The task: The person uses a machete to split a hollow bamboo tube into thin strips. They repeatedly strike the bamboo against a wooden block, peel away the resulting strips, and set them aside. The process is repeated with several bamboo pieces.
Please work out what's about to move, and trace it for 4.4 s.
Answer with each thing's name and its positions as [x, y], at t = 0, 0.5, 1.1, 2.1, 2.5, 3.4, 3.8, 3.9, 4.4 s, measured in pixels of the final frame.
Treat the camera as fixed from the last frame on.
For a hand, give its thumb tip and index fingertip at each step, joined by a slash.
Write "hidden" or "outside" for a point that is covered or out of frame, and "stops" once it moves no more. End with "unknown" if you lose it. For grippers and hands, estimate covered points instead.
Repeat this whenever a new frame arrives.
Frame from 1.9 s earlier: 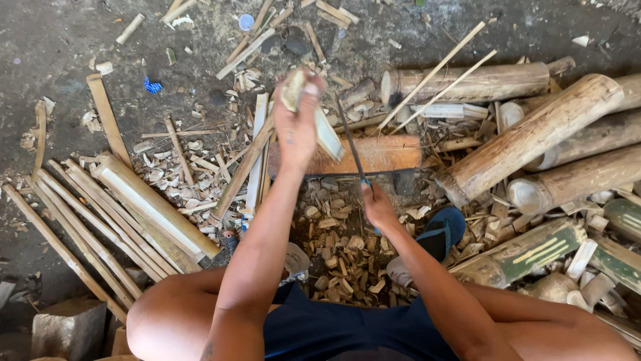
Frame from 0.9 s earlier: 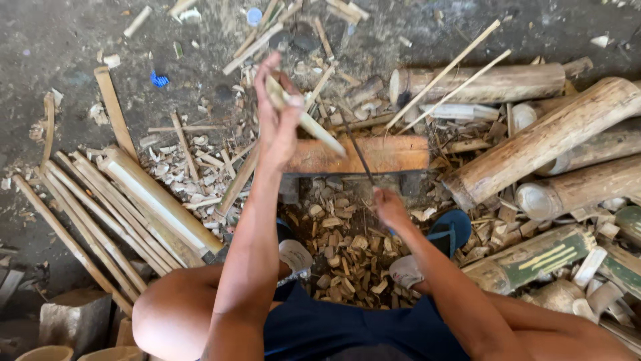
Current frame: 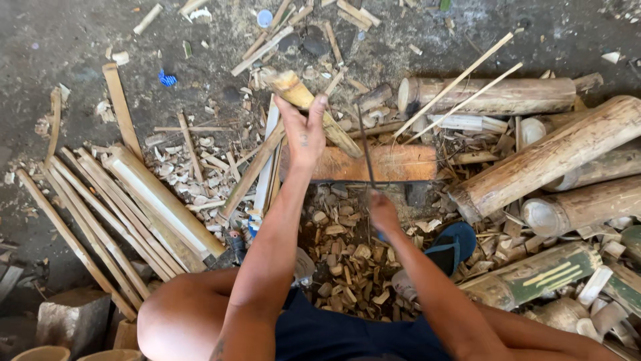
machete with blue handle: [368, 160] [362, 164] [279, 164] [209, 197] [290, 108] [431, 114] [436, 112] [438, 110] [411, 104]
tan split bamboo slat: [320, 115] [319, 111] [217, 91] [162, 233] stops
wide bamboo slat with green patch: [252, 170] [252, 170] [252, 170] [253, 169] [218, 105] [407, 152] [415, 150] [421, 149] [422, 158]
left hand: [325, 98]/[293, 83] [329, 110]/[302, 70] [241, 141]/[204, 129] [246, 209]/[227, 198] [272, 154]/[244, 134] [412, 177]/[413, 125] [419, 175]/[412, 121] [420, 174]/[410, 123] [423, 178]/[413, 135]
right hand: [371, 189]/[369, 194] [370, 197]/[371, 206] [302, 197]/[306, 207] [241, 231]/[251, 232] [306, 187]/[309, 175] [437, 205]/[438, 166] [451, 209]/[465, 181] [456, 208]/[470, 189] [460, 213]/[469, 187]

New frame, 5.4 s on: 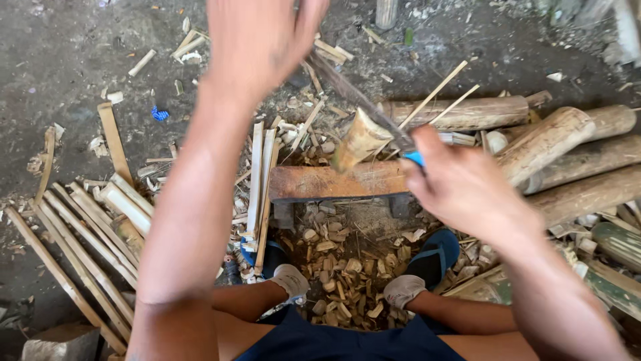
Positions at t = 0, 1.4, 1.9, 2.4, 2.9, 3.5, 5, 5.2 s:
machete with blue handle: [366, 105] [332, 177] [342, 160] [330, 156] [344, 174] [338, 179] [351, 177] [344, 179]
wide bamboo slat with green patch: [361, 140] [305, 148] [315, 113] [295, 102] [302, 111] [292, 115] [309, 155] [309, 158]
left hand: [320, 10]/[295, 12] [286, 124]/[283, 116] [315, 97]/[301, 66] [299, 100]/[283, 64] [310, 108]/[297, 78] [300, 107]/[274, 76] [295, 128]/[285, 128] [292, 124]/[285, 128]
right hand: [414, 165]/[424, 157] [336, 207]/[347, 200] [345, 183]/[348, 170] [339, 186]/[343, 184] [345, 190]/[349, 183] [345, 205]/[351, 205] [359, 212]/[364, 209] [354, 210]/[356, 210]

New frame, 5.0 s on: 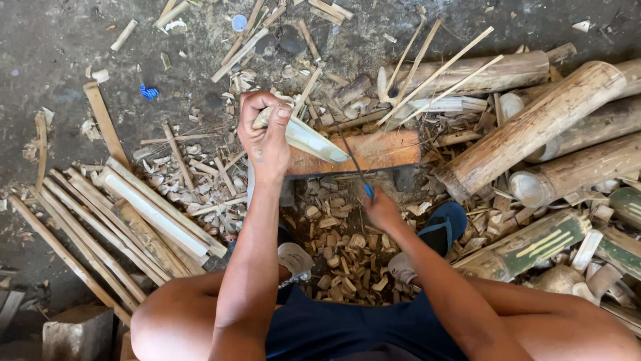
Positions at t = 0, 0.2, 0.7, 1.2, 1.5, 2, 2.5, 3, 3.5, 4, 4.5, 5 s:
machete with blue handle: [354, 160] [346, 163] [352, 161] [310, 106] [312, 104] [324, 132] [340, 144] [348, 155] [355, 163] [360, 161] [309, 114] [340, 158]
wide bamboo slat with green patch: [306, 138] [305, 141] [298, 137] [313, 130] [311, 125] [310, 132] [316, 127] [316, 120] [296, 80] [311, 103] [303, 132] [305, 132]
left hand: [289, 109]/[279, 109] [287, 105]/[280, 110] [268, 104]/[257, 96] [305, 97]/[290, 102] [298, 95]/[286, 103] [303, 101]/[288, 102] [315, 92]/[301, 93] [307, 93]/[271, 81] [303, 120]/[285, 97] [324, 113]/[322, 104] [259, 92]/[279, 91] [263, 94]/[282, 90]
right hand: [362, 196]/[367, 193] [356, 195]/[359, 194] [364, 195]/[368, 197] [337, 182]/[340, 177] [338, 178]/[340, 174] [352, 192]/[358, 190] [353, 182]/[357, 182] [361, 195]/[365, 193] [365, 200]/[367, 204] [362, 199]/[365, 201] [344, 189]/[348, 182] [352, 195]/[356, 189]

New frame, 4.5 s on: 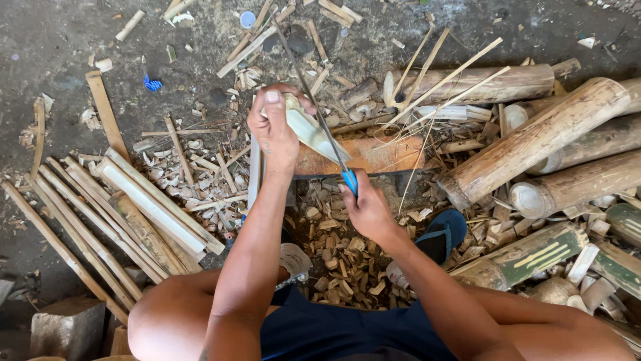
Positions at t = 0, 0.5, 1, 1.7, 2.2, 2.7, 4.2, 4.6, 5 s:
machete with blue handle: [319, 115] [346, 160] [338, 167] [327, 123] [336, 131] [355, 156] [246, 183] [322, 114] [397, 104]
wide bamboo slat with green patch: [312, 132] [314, 133] [300, 137] [305, 108] [309, 109] [285, 109] [158, 243] stops
pale green split bamboo slat: [254, 165] [254, 165] [254, 165] [254, 165] [254, 165] [254, 165] [205, 169] [149, 158] hidden
left hand: [273, 91]/[293, 91] [277, 93]/[296, 90] [251, 106]/[267, 98] [320, 94]/[282, 70] [305, 80]/[267, 74] [321, 121]/[293, 110] [246, 206]/[244, 204] [245, 135]/[240, 126] [351, 125]/[335, 84]
right hand: [350, 191]/[353, 185] [356, 197]/[361, 192] [342, 195]/[346, 192] [346, 193]/[350, 187] [347, 190]/[351, 189] [359, 199]/[365, 200] [274, 220]/[277, 216] [338, 190]/[342, 185] [407, 200]/[412, 171]

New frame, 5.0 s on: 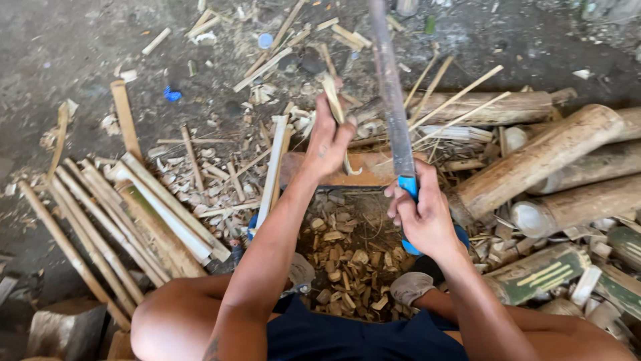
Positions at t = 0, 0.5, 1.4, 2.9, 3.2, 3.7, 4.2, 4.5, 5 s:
machete with blue handle: [393, 100] [392, 98] [381, 93] [354, 174] [347, 157] [361, 171] [357, 76] [359, 165] [388, 92]
pale green split bamboo slat: [334, 105] [392, 146] [397, 146] [339, 163] [380, 141] [362, 88] [356, 70] [331, 69] [333, 64]
left hand: [351, 121]/[336, 82] [393, 171]/[391, 124] [393, 162]/[389, 124] [331, 117]/[314, 135] [323, 102]/[312, 124] [351, 107]/[364, 95] [366, 82]/[354, 50] [335, 83]/[320, 57] [335, 82]/[325, 54]
right hand: [400, 191]/[406, 163] [405, 188]/[400, 164] [420, 193]/[426, 169] [387, 182]/[385, 173] [390, 186]/[391, 176] [356, 184]/[363, 182] [372, 166]/[380, 154] [359, 190]/[363, 192] [372, 163]/[377, 158]

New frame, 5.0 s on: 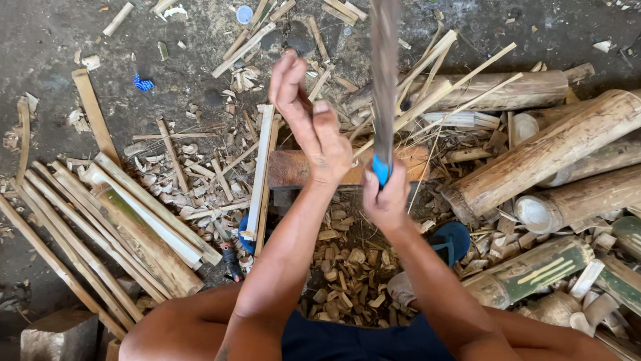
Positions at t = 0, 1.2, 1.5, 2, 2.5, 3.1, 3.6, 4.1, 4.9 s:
machete with blue handle: [384, 90] [358, 173] [361, 180] [342, 115] [339, 142] [361, 173] [348, 172] [337, 130] [341, 143]
pale green split bamboo slat: [311, 108] [329, 95] [319, 131] [337, 154] [326, 152] [326, 148] [314, 160] [318, 145] [327, 151]
left hand: [319, 99]/[305, 66] [333, 84]/[321, 61] [303, 98]/[289, 81] [345, 133]/[334, 127] [317, 121]/[311, 119] [314, 110]/[311, 105] [290, 128]/[288, 124] [334, 133]/[319, 128] [332, 120]/[318, 117]
right hand: [366, 171]/[372, 164] [361, 194]/[369, 192] [370, 216]/[375, 207] [369, 214]/[374, 209] [362, 205]/[367, 196] [364, 201]/[369, 195] [354, 202]/[360, 197] [358, 210]/[362, 206] [366, 207]/[369, 203]

